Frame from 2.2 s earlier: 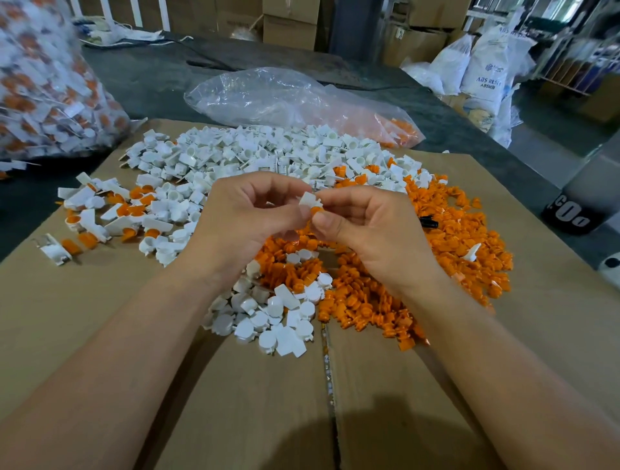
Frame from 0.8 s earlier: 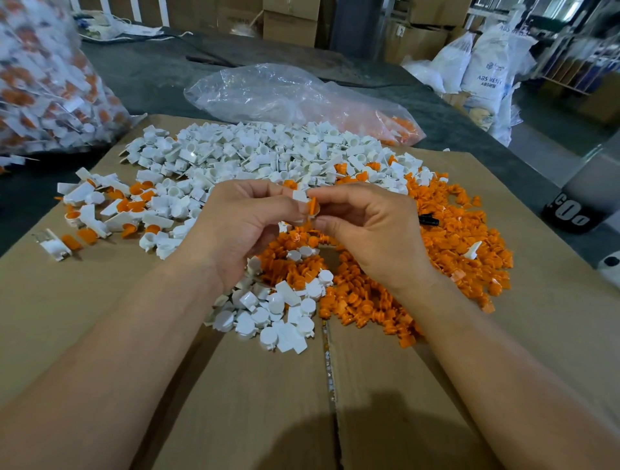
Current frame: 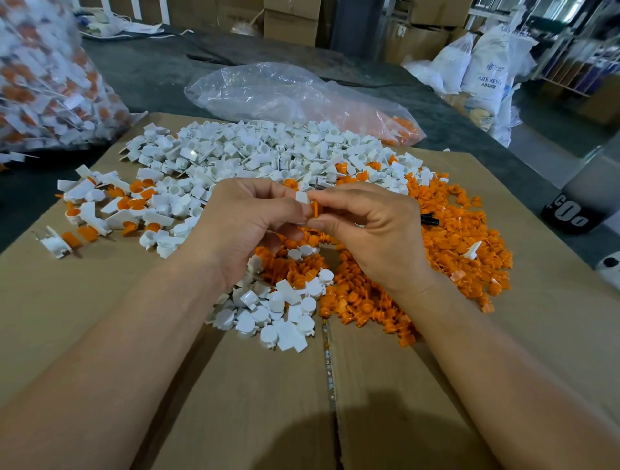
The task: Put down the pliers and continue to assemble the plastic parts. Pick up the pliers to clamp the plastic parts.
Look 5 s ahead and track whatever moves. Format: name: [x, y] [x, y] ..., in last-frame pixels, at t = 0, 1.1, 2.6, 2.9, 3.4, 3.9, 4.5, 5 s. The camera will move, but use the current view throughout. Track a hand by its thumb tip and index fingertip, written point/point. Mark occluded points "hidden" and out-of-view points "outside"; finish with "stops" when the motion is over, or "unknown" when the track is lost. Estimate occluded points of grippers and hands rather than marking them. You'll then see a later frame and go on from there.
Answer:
red-handled pliers: [428, 220] [428, 220] [428, 220] [428, 220] [352, 218] [359, 163] [313, 184] [315, 193]
white and orange plastic clip: [308, 203] [310, 201] [303, 198] [301, 196] [298, 195] [282, 176] [263, 157] [265, 161]
left hand: [313, 214]/[308, 214] [315, 212]/[306, 210] [307, 207]/[296, 205] [305, 207]/[294, 203] [302, 203]/[290, 200] [286, 182]/[278, 183] [271, 164]/[266, 166] [271, 169]/[269, 170]
right hand: [311, 216]/[313, 185] [306, 221]/[311, 192] [326, 215]/[333, 161] [348, 248]/[361, 196] [365, 248]/[371, 187] [370, 191]/[375, 172] [315, 209]/[323, 192] [314, 221]/[333, 222]

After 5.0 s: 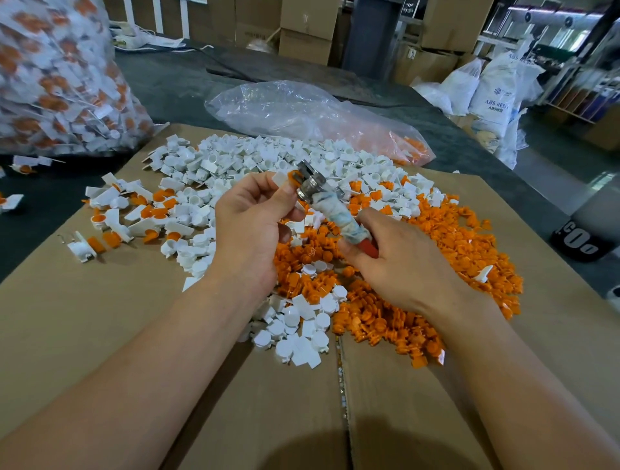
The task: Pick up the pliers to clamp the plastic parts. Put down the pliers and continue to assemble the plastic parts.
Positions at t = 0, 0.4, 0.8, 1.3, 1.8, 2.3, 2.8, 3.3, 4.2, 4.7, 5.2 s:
red-handled pliers: [337, 213] [333, 216] [330, 218] [327, 213] [362, 219] [361, 222] [362, 224] [446, 248] stops
white and orange plastic clip: [288, 179] [284, 186] [280, 188] [281, 184] [274, 181] [137, 161] hidden hidden hidden hidden hidden
left hand: [292, 187]/[291, 188] [289, 198]/[287, 198] [287, 202]/[283, 199] [290, 191]/[279, 195] [287, 191]/[279, 187] [154, 171]/[165, 164] [171, 172]/[174, 160] [263, 243]/[270, 240] [334, 243]/[319, 229] [320, 237]/[326, 208] [324, 248]/[329, 227]
right hand: [331, 238]/[349, 240] [331, 243]/[356, 248] [330, 245]/[346, 246] [323, 239]/[346, 239] [350, 243]/[380, 208] [346, 245]/[378, 209] [346, 245]/[380, 208] [360, 210]/[362, 206] [332, 242]/[340, 237] [328, 240]/[328, 227] [337, 225]/[333, 216]

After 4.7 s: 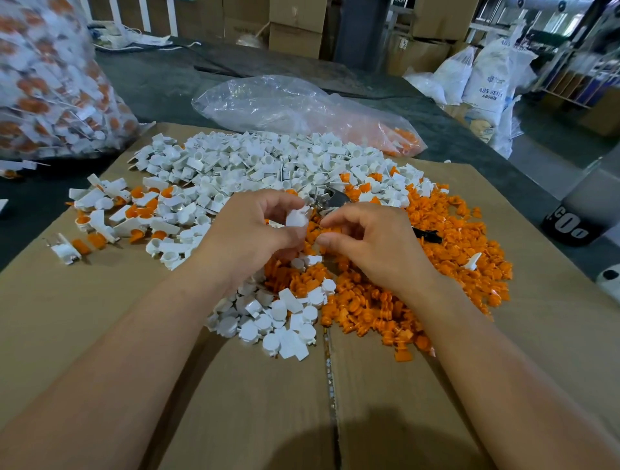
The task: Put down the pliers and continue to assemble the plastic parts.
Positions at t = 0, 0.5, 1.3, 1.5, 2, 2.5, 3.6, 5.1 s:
white plastic part with pin: [296, 220] [302, 223] [307, 219] [310, 219] [314, 215] [314, 219] [311, 208] [303, 210]
left hand: [306, 230]/[312, 201] [311, 241]/[313, 220] [315, 245]/[322, 206] [315, 245]/[321, 202] [320, 238]/[318, 210] [319, 241]/[319, 215] [310, 218]/[305, 200] [313, 228]/[311, 208]
right hand: [315, 233]/[315, 221] [322, 218]/[316, 208] [323, 220]/[312, 212] [320, 223]/[307, 213] [321, 219]/[323, 217] [320, 227]/[322, 223] [307, 228]/[317, 196] [306, 233]/[321, 188]

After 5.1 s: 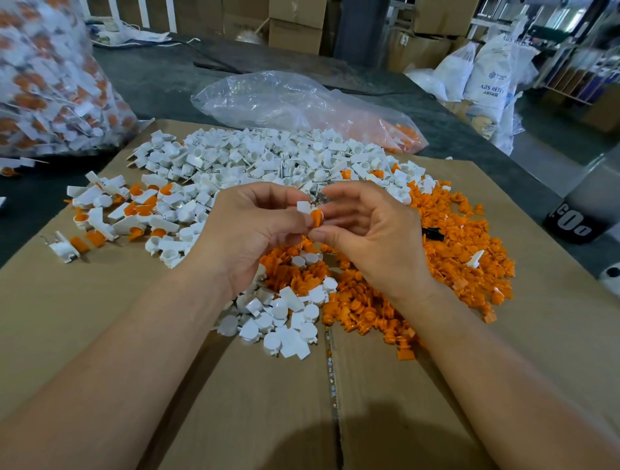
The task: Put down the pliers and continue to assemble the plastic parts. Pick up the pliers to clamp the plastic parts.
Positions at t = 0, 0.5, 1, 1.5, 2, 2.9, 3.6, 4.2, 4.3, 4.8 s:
red-handled pliers: [432, 234] [432, 234] [432, 234] [432, 234] [432, 234] [432, 234] [432, 234] [432, 234] [432, 234] [363, 187]
white plastic part with pin: [304, 207] [304, 207] [305, 208] [304, 210] [302, 211] [305, 212] [305, 207] [298, 215] [298, 215] [288, 205]
orange plastic cap: [317, 217] [316, 218] [318, 219] [316, 220] [312, 219] [318, 221] [318, 217] [306, 212] [306, 212] [298, 207]
left hand: [314, 226]/[312, 205] [316, 226]/[310, 203] [317, 229]/[311, 206] [317, 232]/[313, 209] [308, 229]/[308, 209] [314, 230]/[310, 210] [316, 223]/[311, 195] [304, 220]/[296, 194] [304, 220]/[296, 194] [297, 211]/[288, 189]
right hand: [307, 230]/[322, 184] [307, 229]/[324, 191] [311, 229]/[312, 189] [311, 227]/[313, 198] [312, 231]/[307, 192] [308, 232]/[309, 196] [310, 230]/[321, 188] [356, 259]/[373, 201] [357, 261]/[374, 200] [382, 224]/[389, 177]

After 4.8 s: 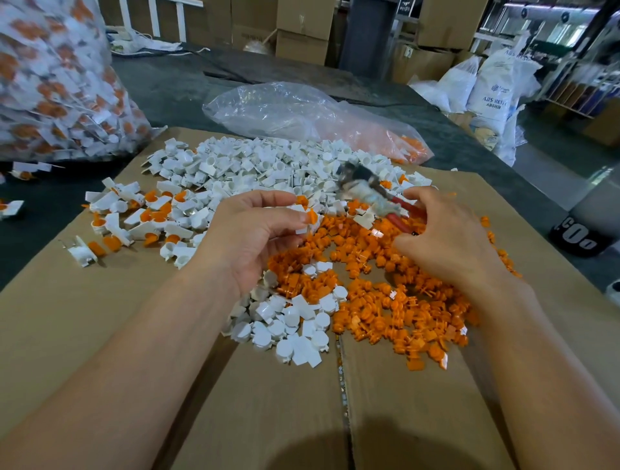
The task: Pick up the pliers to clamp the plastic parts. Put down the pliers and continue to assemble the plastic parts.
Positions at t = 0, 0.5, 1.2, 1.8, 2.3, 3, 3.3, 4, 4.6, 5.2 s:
red-handled pliers: [376, 199] [375, 192] [345, 213] [338, 219] [336, 220] [353, 231] [354, 232] [353, 238] stops
white plastic part with pin: [301, 215] [292, 191] [280, 184] [279, 191] [275, 190] [300, 215] [300, 218] [299, 215] [178, 205] [42, 194]
orange plastic cap: [311, 217] [306, 193] [296, 182] [292, 193] [291, 192] [300, 203] [300, 204] [300, 203] [177, 202] [36, 201]
left hand: [310, 221]/[301, 199] [306, 200]/[298, 178] [301, 193]/[290, 171] [292, 198]/[282, 179] [293, 201]/[273, 179] [295, 211]/[295, 206] [297, 212]/[294, 211] [292, 214]/[286, 216] [117, 148]/[141, 145] [234, 186]/[243, 188]
right hand: [391, 235]/[398, 189] [373, 215]/[376, 189] [347, 237]/[354, 219] [336, 245]/[358, 251] [333, 244]/[358, 252] [347, 255]/[370, 215] [347, 256]/[371, 217] [346, 265]/[370, 218] [348, 264]/[370, 217] [344, 264]/[369, 213]

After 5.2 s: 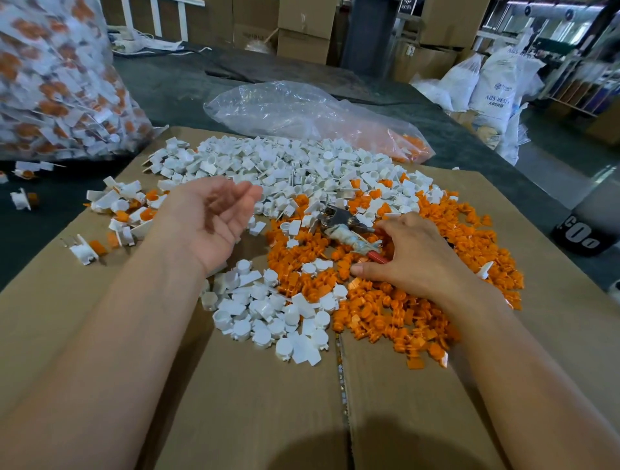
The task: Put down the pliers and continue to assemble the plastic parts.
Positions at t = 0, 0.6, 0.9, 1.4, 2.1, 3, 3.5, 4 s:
red-handled pliers: [354, 237] [374, 231] stops
white plastic part with pin: hidden hidden hidden [287, 213] [309, 223] [323, 224] [328, 227] [320, 221]
left hand: [234, 184]/[244, 186] [243, 219]/[250, 213] [248, 219]/[254, 215] [286, 208]/[287, 196] [307, 227]/[316, 210] [328, 244]/[332, 217] [341, 250]/[334, 220] [329, 237]/[333, 212]
right hand: [345, 263]/[370, 211] [318, 272]/[302, 246] [319, 273]/[309, 260] [318, 279]/[298, 261] [316, 270]/[304, 262] [337, 225]/[342, 209] [333, 224]/[345, 222] [330, 232]/[333, 241]

